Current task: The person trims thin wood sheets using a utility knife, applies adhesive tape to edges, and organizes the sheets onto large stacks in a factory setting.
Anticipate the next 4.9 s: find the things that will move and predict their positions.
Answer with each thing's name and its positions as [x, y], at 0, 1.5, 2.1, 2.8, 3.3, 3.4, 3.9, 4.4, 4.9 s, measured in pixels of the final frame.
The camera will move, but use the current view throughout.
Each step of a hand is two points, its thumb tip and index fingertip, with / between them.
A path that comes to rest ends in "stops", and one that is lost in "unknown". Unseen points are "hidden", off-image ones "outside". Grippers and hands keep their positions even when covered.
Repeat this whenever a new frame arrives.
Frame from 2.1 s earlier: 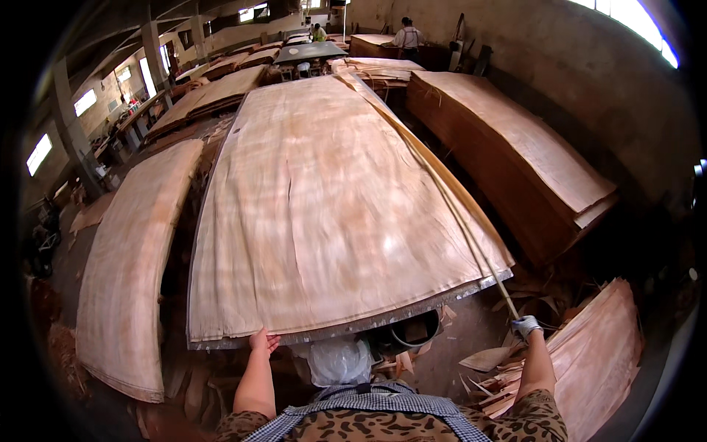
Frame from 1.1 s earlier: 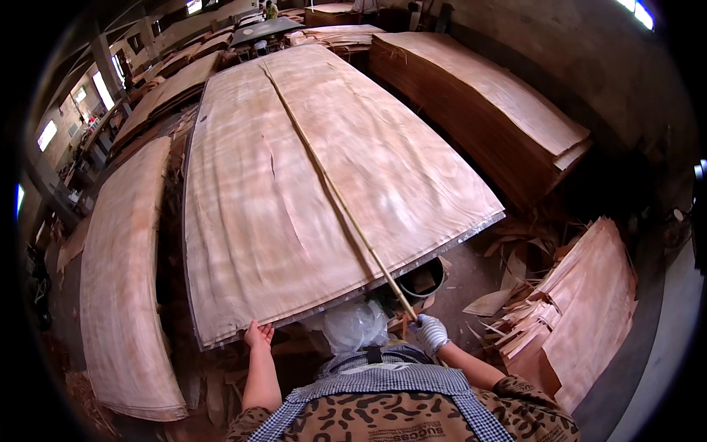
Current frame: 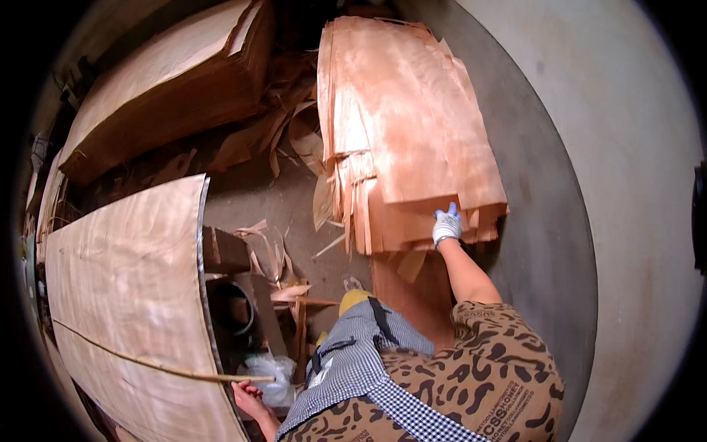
long bamboo stick: [149, 362] [88, 337] stops
black utility knife: hidden hidden hidden hidden [53, 203] [57, 222] [68, 254] [36, 230] [81, 206]
long reddish veneer sheet with forked end: [411, 127] [239, 78] [159, 81] [105, 110] [39, 169] hidden hidden [35, 195] [41, 179]
left hand: [232, 382]/[248, 382] [171, 78]/[172, 78] [119, 89]/[119, 88] [81, 143]/[82, 140] [84, 222]/[87, 223] [89, 229]/[92, 231] [81, 225]/[82, 231] [54, 227]/[49, 234] [122, 202]/[117, 215]
right hand: [442, 218]/[451, 208] [309, 44]/[306, 37] [198, 15]/[200, 12] [94, 80]/[94, 80] [54, 204]/[53, 206] [57, 220]/[57, 222] [67, 254]/[68, 256] [35, 232]/[34, 236] [77, 223]/[80, 227]

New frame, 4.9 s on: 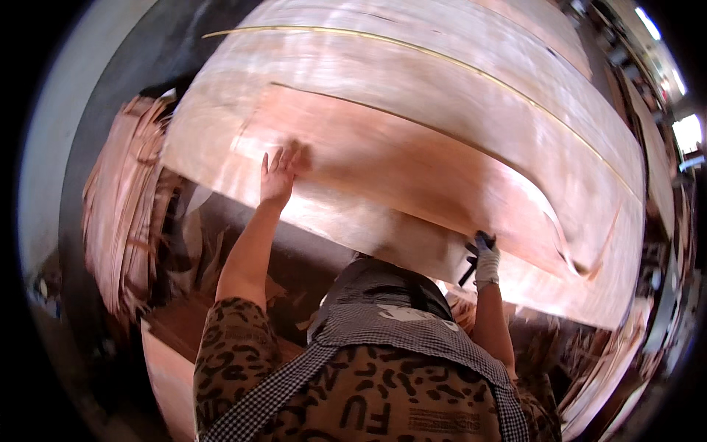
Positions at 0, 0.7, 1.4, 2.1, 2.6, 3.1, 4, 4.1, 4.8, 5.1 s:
black utility knife: [468, 271] [516, 210] [430, 218] [232, 136] [369, 226] [509, 247] [315, 143] [274, 137] [410, 151] [507, 261]
long reddish veneer sheet with forked end: [403, 166] [424, 161] [357, 172] [339, 147] [358, 177] [395, 197] [319, 165] [309, 169] [334, 178] [396, 201]
left hand: [285, 172]/[291, 151] [255, 141]/[260, 129] [311, 175]/[316, 156] [220, 140]/[217, 127] [253, 140]/[247, 126] [355, 180]/[358, 159] [228, 144]/[212, 127] [230, 144]/[211, 124] [384, 156]/[383, 138] [376, 156]/[376, 136]
right hand: [479, 234]/[478, 231] [507, 201]/[505, 202] [431, 221]/[431, 219] [237, 147]/[244, 146] [372, 236]/[380, 233] [505, 250]/[506, 244] [314, 149]/[317, 143] [273, 141]/[275, 136] [415, 154]/[416, 151] [511, 258]/[505, 250]

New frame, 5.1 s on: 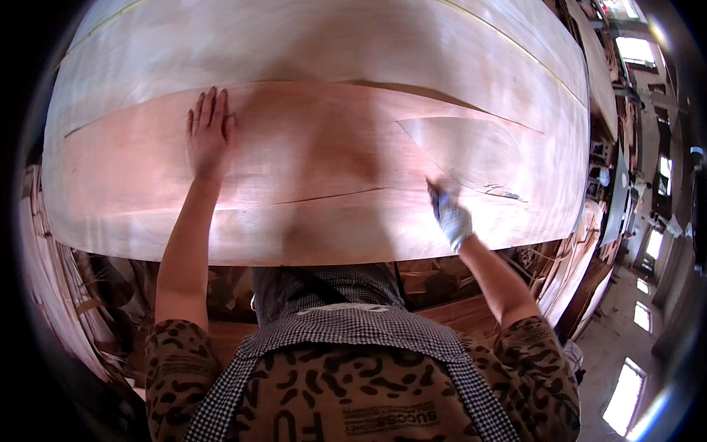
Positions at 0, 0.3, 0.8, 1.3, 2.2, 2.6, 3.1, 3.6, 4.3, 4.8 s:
black utility knife: [433, 193] [456, 182] [411, 79] [376, 238] [393, 87] [260, 71] [71, 174] [52, 219] hidden hidden
long reddish veneer sheet with forked end: [287, 144] [294, 146] [258, 137] [192, 150] [236, 151] stops
left hand: [232, 114]/[227, 89] [225, 117]/[219, 93] [230, 116]/[217, 93] [223, 115]/[216, 98] [161, 396]/[155, 401] [202, 326]/[203, 321] [135, 308]/[136, 304] [75, 281]/[71, 277] [55, 261]/[54, 259] [66, 292]/[63, 291]
right hand: [437, 190]/[428, 181] [453, 176]/[461, 172] [402, 101]/[414, 80] [383, 258]/[378, 249] [381, 91]/[389, 101] [259, 78]/[265, 70] [68, 178]/[70, 172] [50, 220]/[50, 214] unknown

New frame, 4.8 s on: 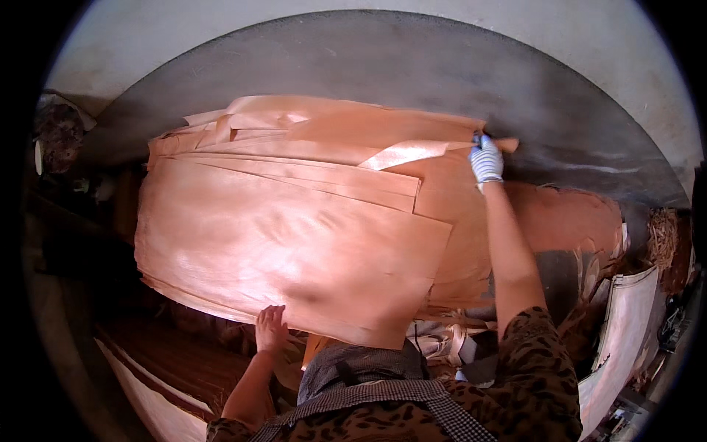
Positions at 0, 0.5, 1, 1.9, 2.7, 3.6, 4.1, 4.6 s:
black utility knife: [477, 139] [555, 411] outside outside outside outside outside outside
wide pale veneer sheet: [353, 127] [560, 425] outside outside outside outside outside outside
narrow pointed veneer strip: [431, 150] [533, 367] outside outside outside hidden hidden hidden
left hand: [284, 325]/[282, 308] [355, 286]/[366, 268] outside outside outside outside stops
right hand: [475, 145]/[477, 139] [549, 404]/[568, 394] outside outside outside outside outside outside

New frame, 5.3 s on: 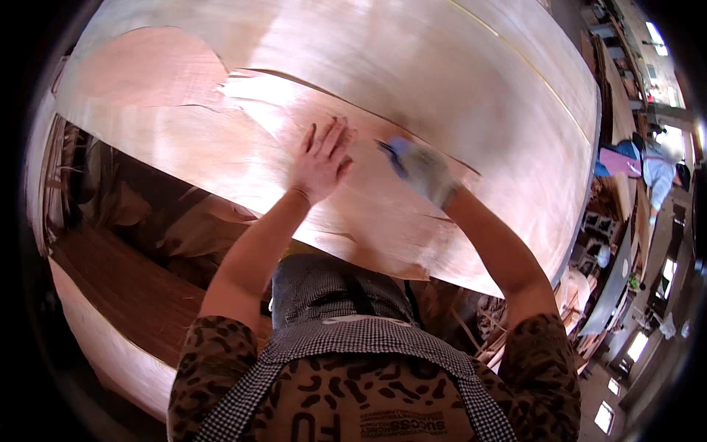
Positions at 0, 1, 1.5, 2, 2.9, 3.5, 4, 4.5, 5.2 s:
black utility knife: [390, 155] [478, 173] [419, 178] [433, 166] [419, 183] hidden hidden [480, 246] [438, 226]
wide pale veneer sheet: [353, 171] [377, 188] [377, 172] [364, 151] [354, 166] stops
short white tape piece: hidden hidden hidden hidden hidden hidden hidden [484, 214] [442, 206]
left hand: [350, 161]/[352, 134] [335, 154]/[342, 130] [331, 155]/[335, 121] [201, 293]/[191, 283] [259, 225]/[261, 224] [154, 93]/[172, 78] unknown
right hand: [393, 157]/[398, 154] [471, 180]/[481, 170] [412, 185]/[421, 179] [424, 171]/[433, 167] [419, 188]/[426, 182] unknown

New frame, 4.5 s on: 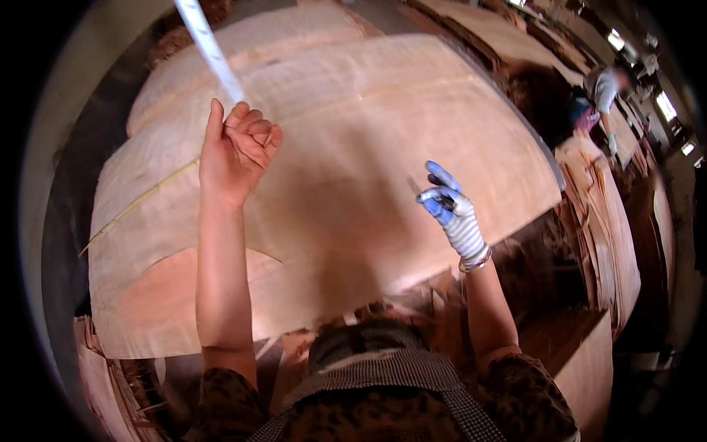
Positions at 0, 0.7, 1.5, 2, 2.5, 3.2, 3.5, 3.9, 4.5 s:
black utility knife: [440, 200] [446, 228] [429, 250] [327, 253] [366, 223] [403, 241] [369, 196] [264, 72] [331, 151]
long white perforated tape strip: [208, 46] hidden hidden hidden hidden [166, 75] [177, 61] [225, 83] hidden
short white tape piece: [414, 186] [433, 215] [440, 216] [440, 216] [440, 216] [440, 216] [440, 216] hidden hidden
left hand: [223, 99]/[238, 116] [419, 232]/[425, 222] [383, 254]/[388, 243] [314, 265]/[313, 247] [352, 238]/[356, 217] [179, 172]/[171, 165] [180, 71]/[175, 57] [241, 162]/[267, 156] [181, 86]/[200, 88]
right hand: [428, 199]/[425, 190] [437, 228]/[437, 228] [418, 246]/[421, 251] [323, 253]/[329, 251] [370, 218]/[372, 217] [394, 241]/[394, 238] [354, 190]/[354, 190] [224, 81]/[225, 83] [314, 167]/[314, 165]

